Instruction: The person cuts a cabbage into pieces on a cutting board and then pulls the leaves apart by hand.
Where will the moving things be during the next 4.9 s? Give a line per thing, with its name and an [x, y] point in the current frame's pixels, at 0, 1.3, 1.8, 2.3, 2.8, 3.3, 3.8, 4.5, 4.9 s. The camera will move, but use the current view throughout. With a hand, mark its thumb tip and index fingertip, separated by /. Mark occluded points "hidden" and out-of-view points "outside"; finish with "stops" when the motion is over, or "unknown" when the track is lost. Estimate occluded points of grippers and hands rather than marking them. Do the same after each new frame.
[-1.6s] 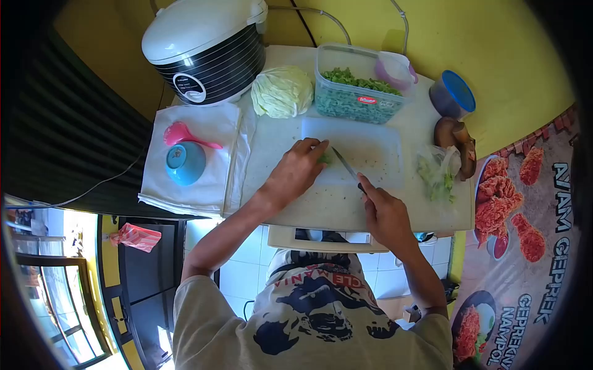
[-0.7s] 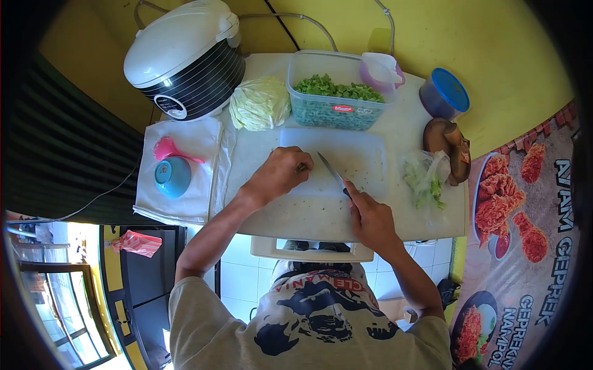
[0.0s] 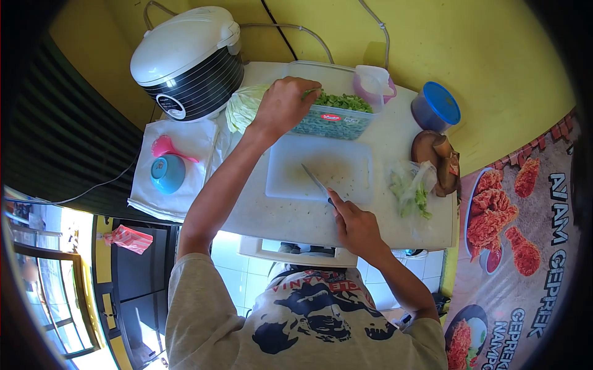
black-handled kitchen knife: [321, 187] [341, 204] [371, 179] [356, 204] [367, 161] [360, 157] [359, 151] [361, 148] [365, 143]
pale green cabbage: [244, 108] [256, 122] [254, 140] [301, 193] [319, 167] [320, 162] [320, 159] [319, 154] [327, 151]
left hand: [315, 95]/[314, 89] [267, 150]/[240, 109] [260, 172]/[232, 126] [291, 225]/[292, 164] [309, 170]/[301, 146] [310, 164]/[302, 145] [311, 154]/[296, 150] [313, 167]/[299, 131] [325, 163]/[312, 122]
right hand: [338, 216]/[332, 189] [357, 219]/[354, 206] [375, 200]/[376, 189] [333, 213]/[340, 181] [352, 180]/[350, 169] [346, 178]/[347, 161] [348, 168]/[344, 165] [346, 167]/[349, 152] [347, 163]/[353, 143]

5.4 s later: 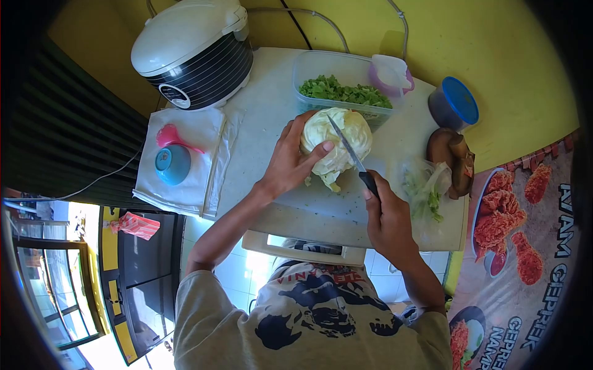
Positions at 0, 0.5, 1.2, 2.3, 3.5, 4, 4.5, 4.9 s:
black-handled kitchen knife: [354, 157] [356, 156] [366, 152] [342, 154] [344, 157] [352, 171] [350, 166] [347, 162]
left hand: [333, 145]/[316, 114] [335, 145]/[313, 114] [331, 138]/[317, 111] [321, 140]/[306, 122] [328, 138]/[310, 118] [335, 163]/[316, 133] [337, 164]/[316, 137] [337, 170]/[320, 139]
right hand: [366, 195]/[367, 176] [361, 192]/[365, 176] [368, 185]/[373, 173] [348, 188]/[358, 191] [342, 188]/[353, 191] [354, 209]/[361, 206] [352, 200]/[363, 203] [350, 188]/[363, 194]

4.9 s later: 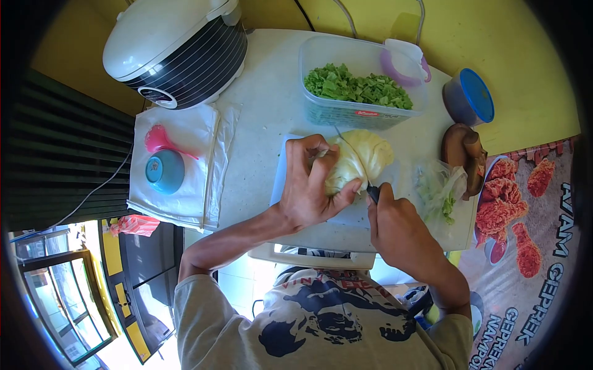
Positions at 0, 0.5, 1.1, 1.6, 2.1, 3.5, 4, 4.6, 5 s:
black-handled kitchen knife: [364, 174] [368, 179] [357, 173] [372, 184] [378, 201] [358, 182] [351, 180] [349, 183] [363, 194]
pale green cabbage: [357, 161] [360, 166] [356, 156] [363, 163] [353, 152] [354, 147] [350, 143] [343, 143] [359, 156]
left hand: [354, 184]/[336, 151] [360, 187]/[336, 149] [355, 177]/[333, 140] [364, 182]/[348, 147] [355, 163]/[329, 130] [363, 165]/[338, 117] [356, 155]/[333, 110] [351, 153]/[325, 116] [359, 172]/[348, 126]
right hand: [368, 206]/[381, 210] [372, 209]/[383, 212] [354, 200]/[367, 202] [370, 215]/[382, 216] [387, 240]/[398, 242] [360, 201]/[372, 205] [351, 198]/[363, 203] [349, 202]/[360, 206] [365, 212]/[376, 215]

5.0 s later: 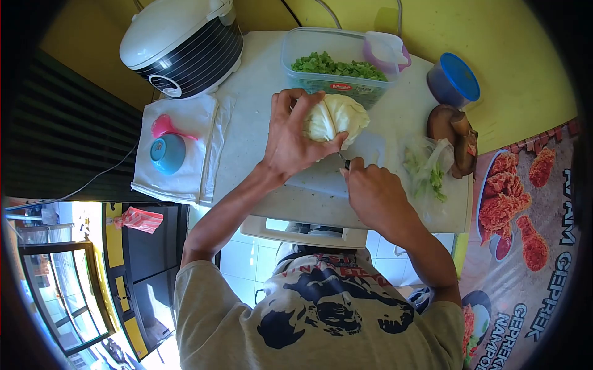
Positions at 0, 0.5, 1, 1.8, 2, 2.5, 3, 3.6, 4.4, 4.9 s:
black-handled kitchen knife: [344, 160] [348, 157] [339, 159] [354, 164] [351, 162] [353, 162] [362, 152] [334, 129] [333, 152] [358, 183]
pale green cabbage: [335, 121] [336, 124] [325, 116] [342, 130] [338, 128] [342, 126] [321, 112] [324, 117] [317, 110] [321, 111]
left hand: [338, 138]/[322, 94] [344, 141]/[322, 97] [338, 132]/[310, 88] [347, 154]/[316, 105] [334, 124]/[310, 108] [345, 137]/[313, 107] [320, 111]/[290, 96] [327, 126]/[294, 105] [314, 111]/[287, 103] [324, 115]/[293, 95]
right hand: [346, 176]/[359, 181] [352, 172]/[367, 176] [340, 174]/[353, 180] [359, 182]/[374, 190] [355, 182]/[370, 189] [357, 185]/[371, 192] [369, 190]/[380, 196] [336, 156]/[349, 164] [331, 176]/[342, 181] [371, 204]/[381, 209]

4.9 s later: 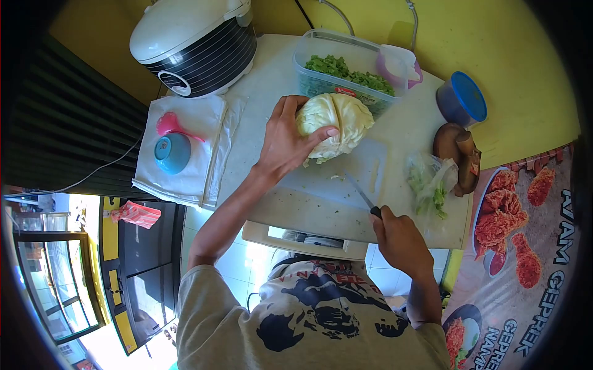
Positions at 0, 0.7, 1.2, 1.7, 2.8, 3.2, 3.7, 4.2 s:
black-handled kitchen knife: [364, 198] [401, 143] [407, 154] [388, 140] [364, 158] [354, 157] [352, 159] [346, 147]
pale green cabbage: [334, 125] [337, 140] [335, 142] [336, 144] [340, 135] [337, 130] [337, 132] [336, 124]
left hand: [338, 129]/[306, 105] [337, 148]/[319, 105] [334, 175]/[325, 119] [335, 160]/[317, 114] [343, 142]/[327, 108] [336, 135]/[321, 103] [335, 137]/[316, 106] [341, 125]/[313, 97]
right hand: [375, 219]/[385, 225] [390, 163]/[373, 160] [393, 171]/[374, 170] [378, 156]/[372, 147] [365, 190]/[377, 203] [354, 181]/[366, 193] [356, 184]/[369, 199] [346, 168]/[357, 179]

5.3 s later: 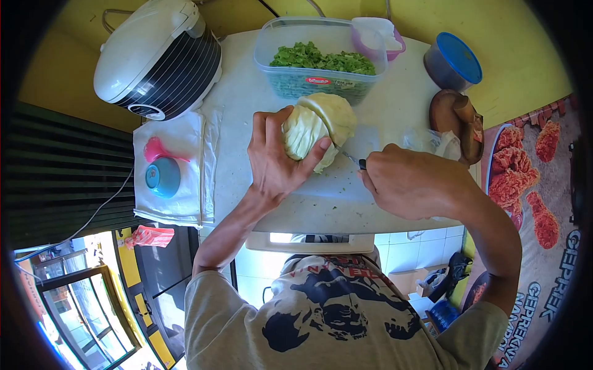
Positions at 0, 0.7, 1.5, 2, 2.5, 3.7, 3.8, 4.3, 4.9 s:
black-handled kitchen knife: [349, 157] [328, 155] [312, 141] [312, 143] [325, 154] [318, 149] [322, 157] [338, 177] [366, 120]
pale green cabbage: [318, 129] [311, 125] [304, 131] [303, 125] [299, 119] [304, 129] [302, 128] [294, 134] [269, 152]
left hand: [326, 141]/[290, 109] [313, 122]/[279, 97] [304, 136]/[271, 112] [292, 126]/[268, 108] [283, 104]/[269, 101] [293, 143]/[267, 117] [296, 143]/[268, 116] [291, 148]/[262, 121] [254, 116]/[259, 122]
right hand: [366, 177]/[393, 188] [335, 184]/[349, 189] [321, 166]/[338, 173] [321, 165]/[335, 172] [332, 177]/[347, 185] [331, 173]/[345, 183] [331, 175]/[344, 185] [346, 197]/[360, 204] [338, 153]/[366, 122]

